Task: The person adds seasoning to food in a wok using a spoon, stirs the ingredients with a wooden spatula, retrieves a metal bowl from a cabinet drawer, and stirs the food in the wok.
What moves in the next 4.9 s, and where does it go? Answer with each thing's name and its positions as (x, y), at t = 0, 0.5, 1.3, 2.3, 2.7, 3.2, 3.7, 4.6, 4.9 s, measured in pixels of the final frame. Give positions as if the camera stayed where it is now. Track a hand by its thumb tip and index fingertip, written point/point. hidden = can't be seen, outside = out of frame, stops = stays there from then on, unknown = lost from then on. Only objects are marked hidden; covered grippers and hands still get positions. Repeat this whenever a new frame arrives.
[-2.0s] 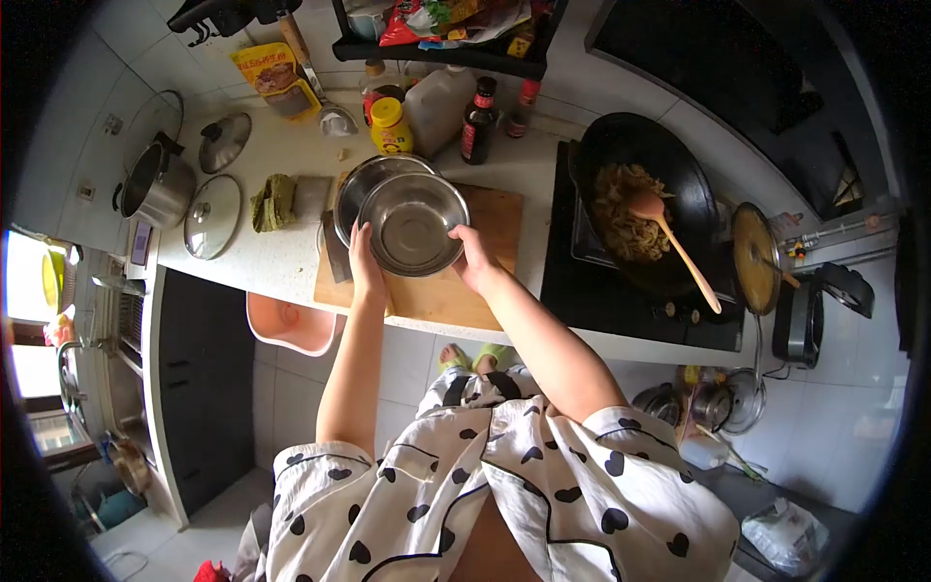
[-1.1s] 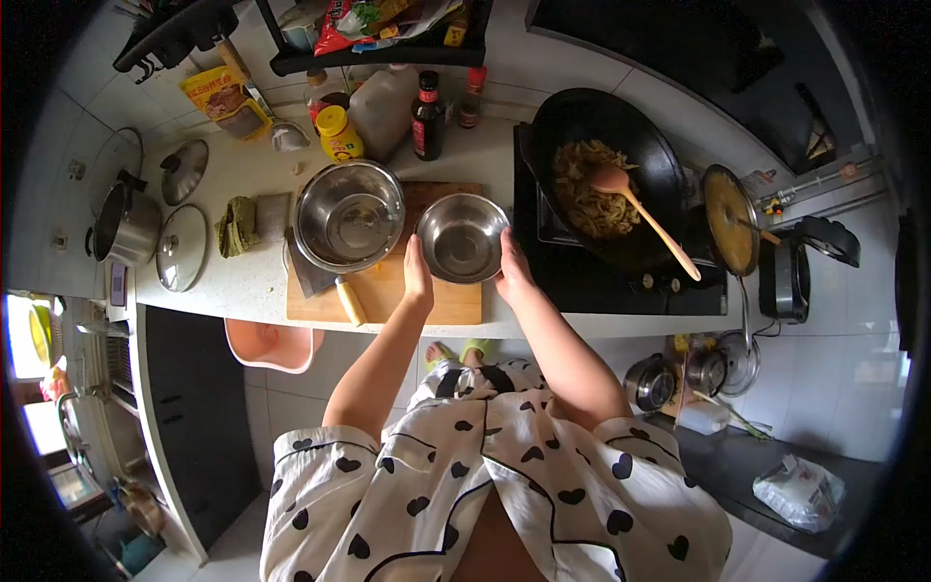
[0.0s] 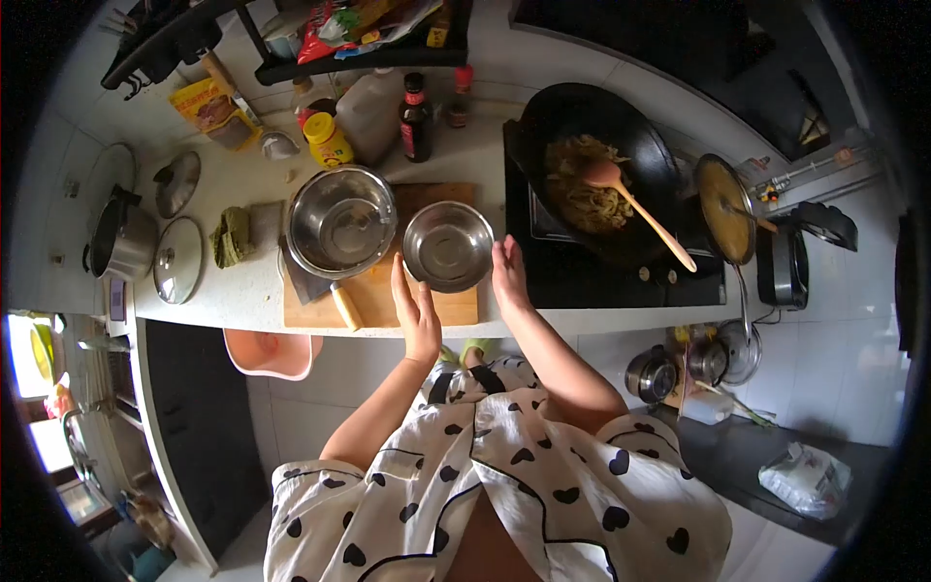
wooden spatula: (642, 211) (642, 211) (652, 175) (638, 113) (632, 128) (662, 168) (662, 197) (668, 204) (648, 209)
left hand: (421, 282)/(398, 255) (532, 216)/(529, 188) (567, 154)/(557, 132) (500, 147)/(489, 130) (498, 149)/(490, 136) (501, 142)/(494, 131) (495, 142)/(492, 142) stops
right hand: (496, 243)/(507, 236) (638, 238)/(652, 215) (691, 201)/(680, 179) (674, 122)/(664, 108) (679, 117)/(658, 113) (704, 169)/(689, 167) (704, 218)/(694, 201) (712, 222)/(699, 209) (691, 221)/(677, 209)

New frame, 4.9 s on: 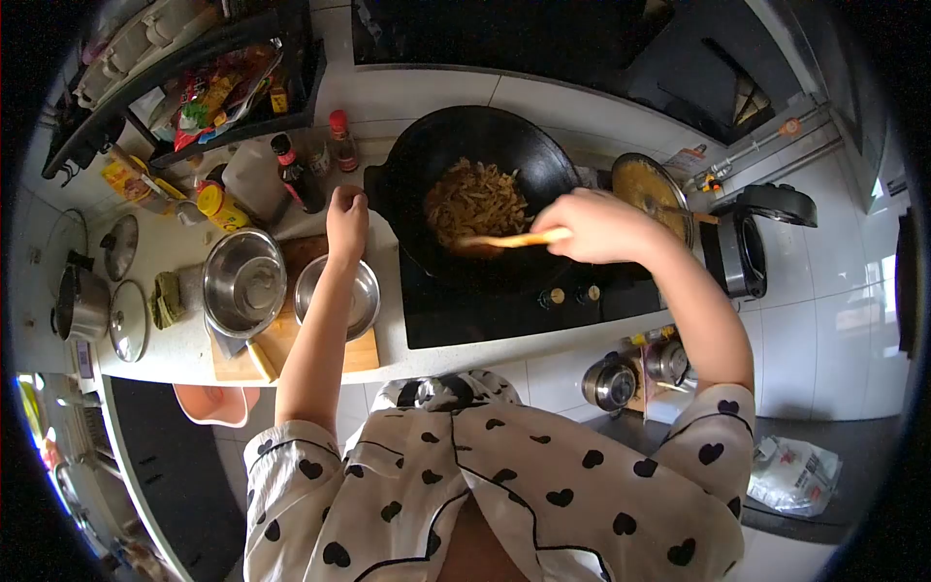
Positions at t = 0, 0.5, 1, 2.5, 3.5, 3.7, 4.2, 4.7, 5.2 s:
wooden spatula: (516, 240) (550, 175) (537, 186) (446, 201) (533, 196) (518, 211) (555, 183) (534, 180) (486, 153)
right hand: (561, 249)/(545, 237) (582, 170)/(579, 182) (574, 197)/(564, 186) (459, 182)/(464, 182) (593, 220)/(570, 198) (563, 243)/(547, 222) (604, 203)/(593, 185) (578, 189)/(566, 175) (546, 148)/(519, 137)

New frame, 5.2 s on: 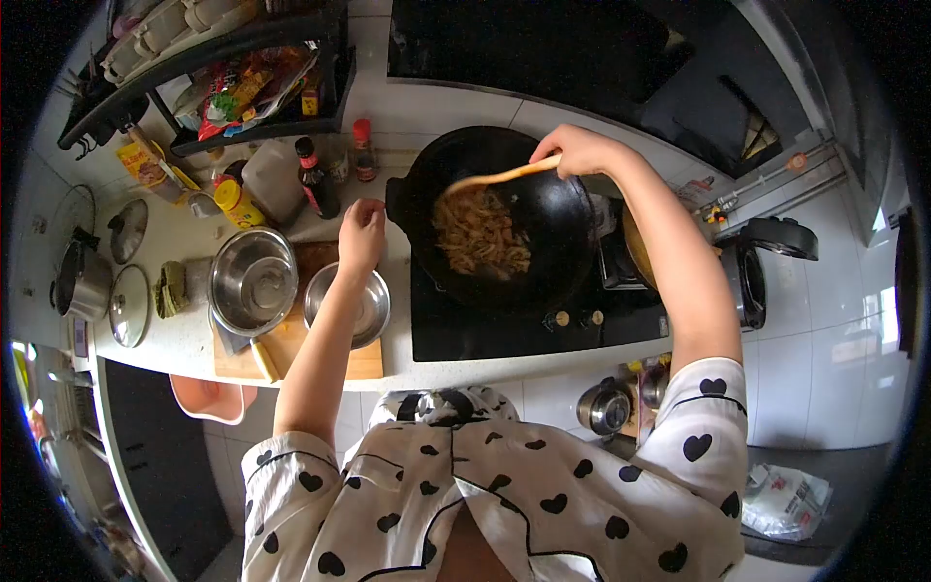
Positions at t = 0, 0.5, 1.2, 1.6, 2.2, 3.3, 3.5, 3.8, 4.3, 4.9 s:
wooden spatula: (508, 175) (486, 198) (543, 205) (570, 252) (564, 246) (554, 210) (570, 174) (510, 181) (501, 191) (527, 204)
right hand: (565, 175)/(540, 162) (526, 178)/(509, 181) (587, 201)/(572, 199) (627, 266)/(605, 251) (624, 270)/(604, 252) (595, 213)/(590, 201) (601, 179)/(595, 169) (570, 178)/(543, 165) (535, 175)/(523, 175) (574, 194)/(557, 197)

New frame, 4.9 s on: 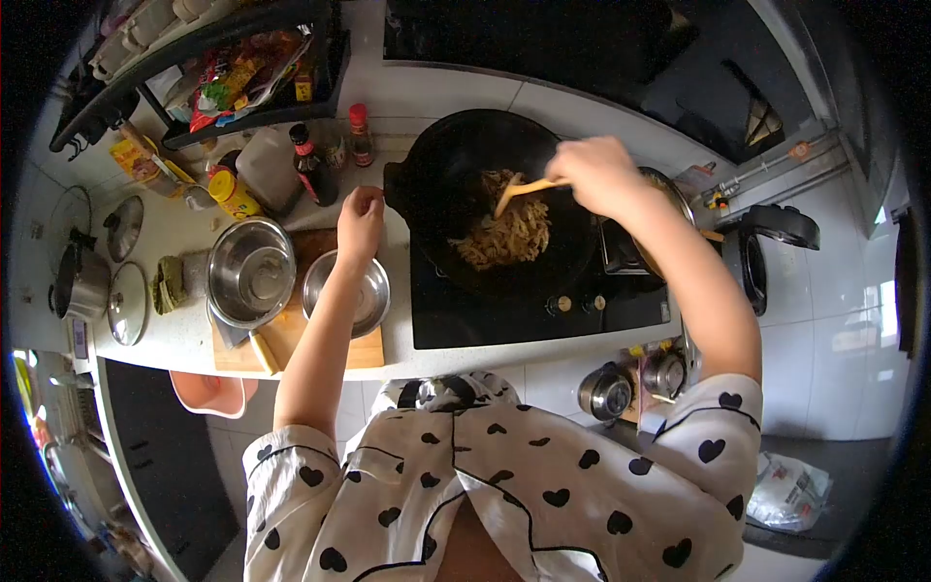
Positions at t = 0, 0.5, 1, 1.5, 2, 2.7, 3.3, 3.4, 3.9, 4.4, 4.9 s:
wooden spatula: (529, 188) (561, 229) (555, 229) (549, 185) (517, 207) (523, 245) (545, 263) (535, 270) (533, 179) (549, 232) (544, 239)
right hand: (578, 178)/(561, 181) (621, 243)/(599, 227) (614, 260)/(596, 238) (587, 231)/(577, 202) (562, 247)/(544, 218) (588, 283)/(563, 260) (609, 288)/(590, 268) (591, 298)/(571, 274) (570, 207)/(564, 185) (599, 267)/(579, 242) (585, 289)/(572, 256)

